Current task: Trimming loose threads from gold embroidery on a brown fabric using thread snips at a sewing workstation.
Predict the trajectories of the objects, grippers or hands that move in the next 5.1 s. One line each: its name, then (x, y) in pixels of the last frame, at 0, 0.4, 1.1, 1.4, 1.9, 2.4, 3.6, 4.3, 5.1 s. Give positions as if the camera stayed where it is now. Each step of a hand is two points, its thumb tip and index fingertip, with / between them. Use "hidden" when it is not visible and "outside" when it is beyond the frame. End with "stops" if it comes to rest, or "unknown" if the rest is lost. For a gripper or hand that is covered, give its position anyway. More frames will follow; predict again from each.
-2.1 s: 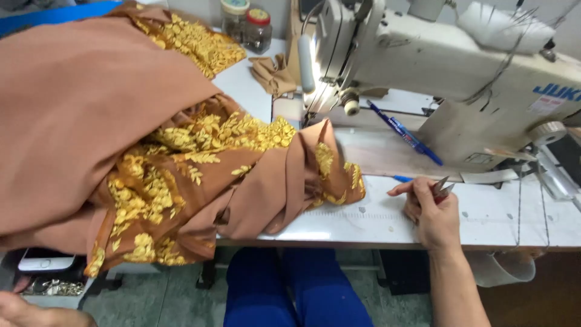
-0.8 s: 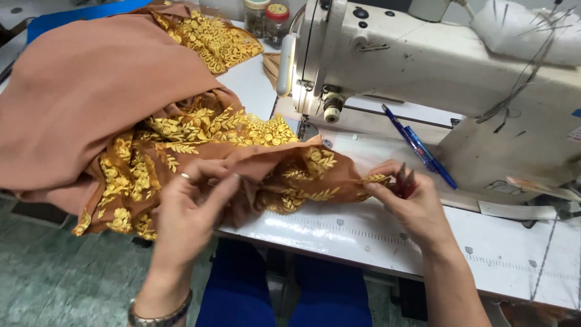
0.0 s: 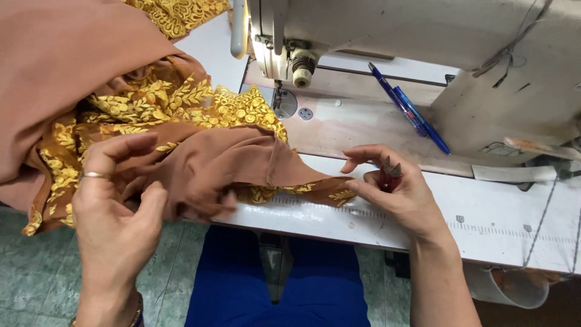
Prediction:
brown garment with gold embroidery: (145, 114) (121, 116) (91, 132) (109, 131) (117, 133) (110, 135) (119, 131) (130, 131) (136, 127)
red-handled thread snips: (389, 175) (380, 182) (407, 177) (421, 188) (327, 154) (323, 147) (379, 153) (387, 152) (387, 147)
left hand: (153, 185)/(150, 143) (257, 201)/(229, 142) (145, 256)/(167, 227) (140, 199)/(129, 160) (123, 179)/(129, 170) (257, 152)/(250, 109) (259, 160)/(260, 143) (249, 159)/(244, 152) (240, 149)/(241, 147)
right hand: (348, 183)/(345, 156) (341, 193)/(336, 166) (378, 172)/(367, 170) (389, 192)/(366, 173) (303, 165)/(311, 167) (289, 158)/(287, 162) (341, 157)/(337, 160) (352, 151)/(350, 162) (355, 140)/(346, 161)

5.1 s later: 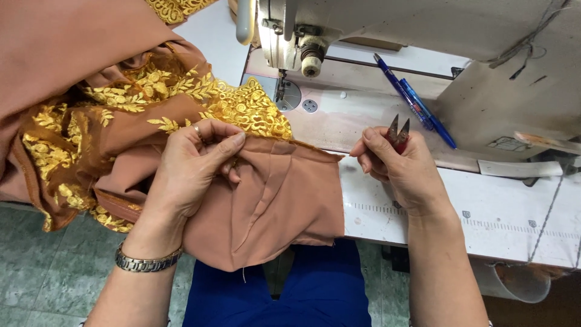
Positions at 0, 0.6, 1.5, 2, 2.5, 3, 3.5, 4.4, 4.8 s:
brown garment with gold embroidery: (132, 114) (119, 115) (112, 119) (120, 121) (112, 116) (113, 92) (111, 104) (84, 82) (73, 100)
red-handled thread snips: (397, 136) (361, 160) (376, 151) (392, 143) (389, 143) (379, 162) (380, 162) (334, 200) (330, 179)
left hand: (244, 138)/(244, 136) (243, 139)/(244, 136) (213, 142)/(220, 127) (209, 257)/(214, 262) (167, 151)/(131, 156) (191, 157)/(162, 159) (163, 155)/(170, 137) (100, 29)/(133, 21) (220, 185)/(217, 128)
right hand: (363, 130)/(353, 151) (332, 166)/(324, 154) (345, 147)/(340, 151) (364, 134)/(362, 146) (358, 138)/(355, 150) (345, 156)/(340, 167) (343, 156)/(338, 167) (300, 198)/(303, 217) (290, 175)/(292, 197)

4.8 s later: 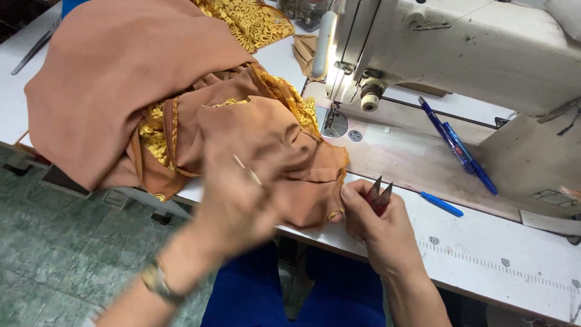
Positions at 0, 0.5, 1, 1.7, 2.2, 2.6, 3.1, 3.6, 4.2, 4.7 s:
brown garment with gold embroidery: (186, 104) (156, 107) (115, 114) (176, 120) (183, 128) (183, 130) (181, 129) (200, 109) (202, 122) (205, 110)
red-handled thread snips: (378, 198) (341, 153) (259, 128) (350, 144) (357, 153) (363, 157) (360, 156) (391, 151) (402, 158) (400, 166)
left hand: (281, 188)/(292, 140) (167, 156)/(182, 146) (24, 131)/(58, 116) (205, 112)/(198, 92) (222, 188)/(222, 152) (187, 194)/(188, 169) (209, 203)/(201, 173) (246, 105)/(246, 117) (242, 228)/(245, 216) (288, 162)/(295, 153)
right hand: (342, 189)/(340, 209) (301, 147)/(292, 138) (225, 149)/(219, 136) (318, 157)/(325, 160) (325, 167)/(328, 167) (334, 169)/(332, 166) (331, 168)/(331, 169) (353, 155)/(382, 167) (365, 171)/(366, 157) (361, 167)/(355, 157)

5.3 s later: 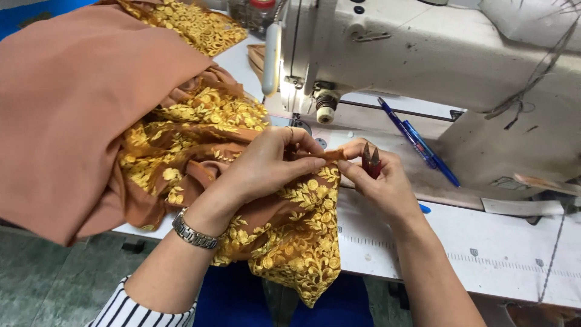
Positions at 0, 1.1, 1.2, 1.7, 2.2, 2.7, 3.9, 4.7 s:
brown garment with gold embroidery: (163, 132) (178, 130) (178, 128) (177, 129) (182, 129) (184, 130) (185, 131) (178, 133)
red-handled thread snips: (370, 163) (368, 142) (370, 137) (353, 147) (353, 156) (360, 154) (369, 146) hidden
blue-handled seam ripper: (424, 209) (424, 209) (424, 209) (424, 209) (424, 209) (424, 209) (424, 209) (333, 157)
left hand: (326, 172)/(324, 164) (321, 160)/(321, 160) (319, 153)/(321, 156) (317, 151)/(317, 154) (318, 155)/(317, 163) (320, 158)/(320, 164) (318, 157)/(313, 166) (315, 155)/(314, 164)
right hand: (336, 164)/(336, 162) (336, 157)/(337, 159) (338, 153)/(339, 156) (325, 154)/(325, 159) (323, 154)/(319, 148) (328, 147)/(329, 151) (362, 153)/(362, 133) (332, 159)/(314, 149)

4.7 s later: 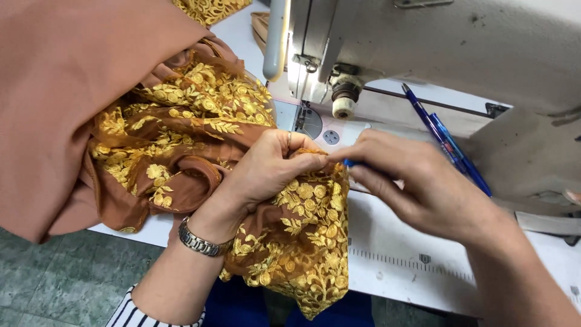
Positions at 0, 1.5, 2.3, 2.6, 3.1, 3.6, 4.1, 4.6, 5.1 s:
blue-handled seam ripper: (352, 163) (388, 167) (390, 169) (390, 169) (390, 170) (390, 170) (391, 170) (392, 169) (395, 169)
right hand: (355, 173)/(331, 156) (356, 163)/(343, 155) (358, 163)/(345, 156) (358, 163)/(345, 156) (359, 164)/(346, 157) (358, 163)/(345, 157) (358, 165)/(346, 159) (359, 158)/(345, 153) (361, 158)/(348, 154)

